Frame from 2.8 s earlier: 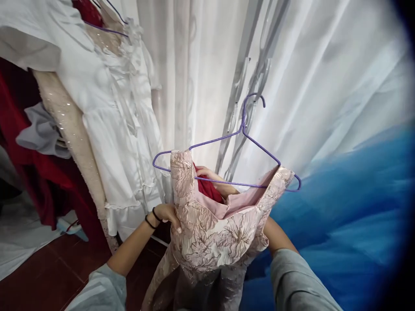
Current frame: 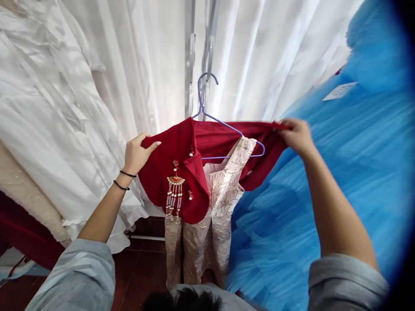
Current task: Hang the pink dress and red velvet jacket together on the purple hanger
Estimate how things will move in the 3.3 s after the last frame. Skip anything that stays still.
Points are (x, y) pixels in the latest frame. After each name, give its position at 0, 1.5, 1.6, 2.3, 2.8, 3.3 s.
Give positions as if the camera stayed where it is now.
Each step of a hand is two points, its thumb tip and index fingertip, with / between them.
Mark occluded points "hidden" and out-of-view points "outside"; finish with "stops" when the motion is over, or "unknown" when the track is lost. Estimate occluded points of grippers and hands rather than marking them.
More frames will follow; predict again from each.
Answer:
red velvet jacket: (185, 164) (198, 175) (199, 179) (198, 173) stops
left hand: (159, 142)/(152, 142) (201, 148)/(198, 149) (202, 144)/(198, 144) (193, 160)/(189, 160) (190, 154)/(183, 154) (166, 154)/(154, 137)
right hand: (270, 134)/(271, 128) (216, 169)/(225, 182) (202, 164)/(202, 172) (229, 199)/(231, 195) (240, 202)/(237, 204) (219, 156)/(243, 130)

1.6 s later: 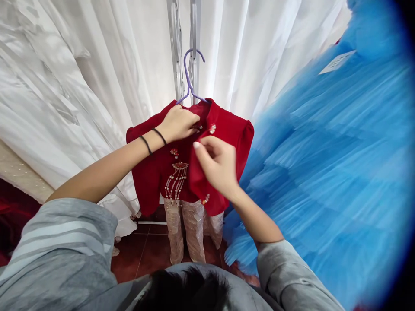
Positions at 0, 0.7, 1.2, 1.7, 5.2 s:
left hand: (194, 127)/(190, 127) (186, 143)/(183, 143) (182, 138)/(177, 139) (159, 139)/(145, 122) (121, 139)/(120, 131)
right hand: (191, 143)/(192, 152) (224, 179)/(226, 176) (234, 182)/(232, 184) (210, 137)/(233, 109) unknown

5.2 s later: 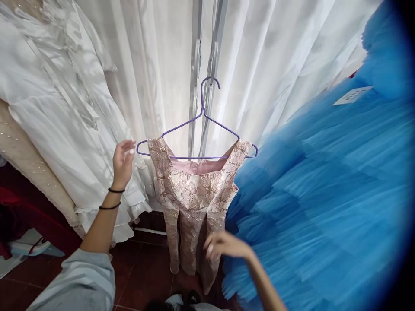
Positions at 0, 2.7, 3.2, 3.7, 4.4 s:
pink brocade dress: (196, 199) hidden (183, 249) (186, 206) (180, 205)

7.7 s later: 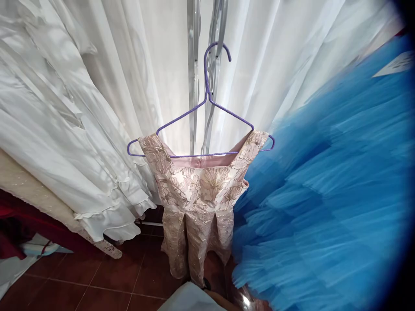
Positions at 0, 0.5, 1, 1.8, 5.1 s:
red velvet jacket: hidden hidden (199, 257) (204, 254) (145, 159)
pink brocade dress: (198, 199) (198, 199) (198, 199) (198, 199) (205, 208)

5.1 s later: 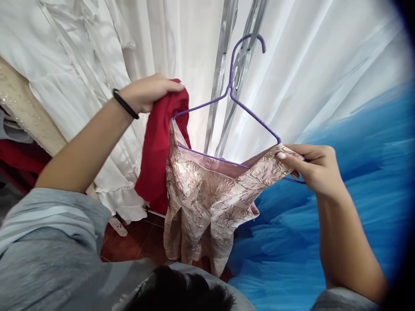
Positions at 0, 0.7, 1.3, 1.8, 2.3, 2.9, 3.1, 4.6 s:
red velvet jacket: (159, 147) (178, 161) (175, 169) (179, 185) (172, 185) (177, 178) (178, 176) (183, 170)
pink brocade dress: (207, 203) (215, 207) (206, 252) stops
left hand: (181, 82)/(177, 102) (155, 128)/(158, 114) (144, 128)/(145, 135) (180, 127)/(174, 130) (210, 118)/(206, 115) unknown
right hand: (276, 153)/(269, 156) (272, 150)/(269, 155) (208, 155)/(204, 156) (206, 168)/(205, 170) (200, 165)/(205, 174) (202, 136)/(198, 137) (205, 130)/(202, 136) (226, 126)/(222, 136)

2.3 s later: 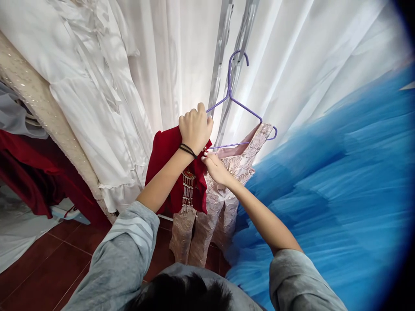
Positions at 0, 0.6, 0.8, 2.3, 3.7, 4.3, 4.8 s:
red velvet jacket: (178, 173) (183, 166) (183, 166) (188, 159) (177, 162) (187, 156) (202, 157)
right hand: (202, 155)/(207, 163) (204, 130)/(201, 131) (206, 125)/(204, 130) (224, 120)/(221, 129) unknown

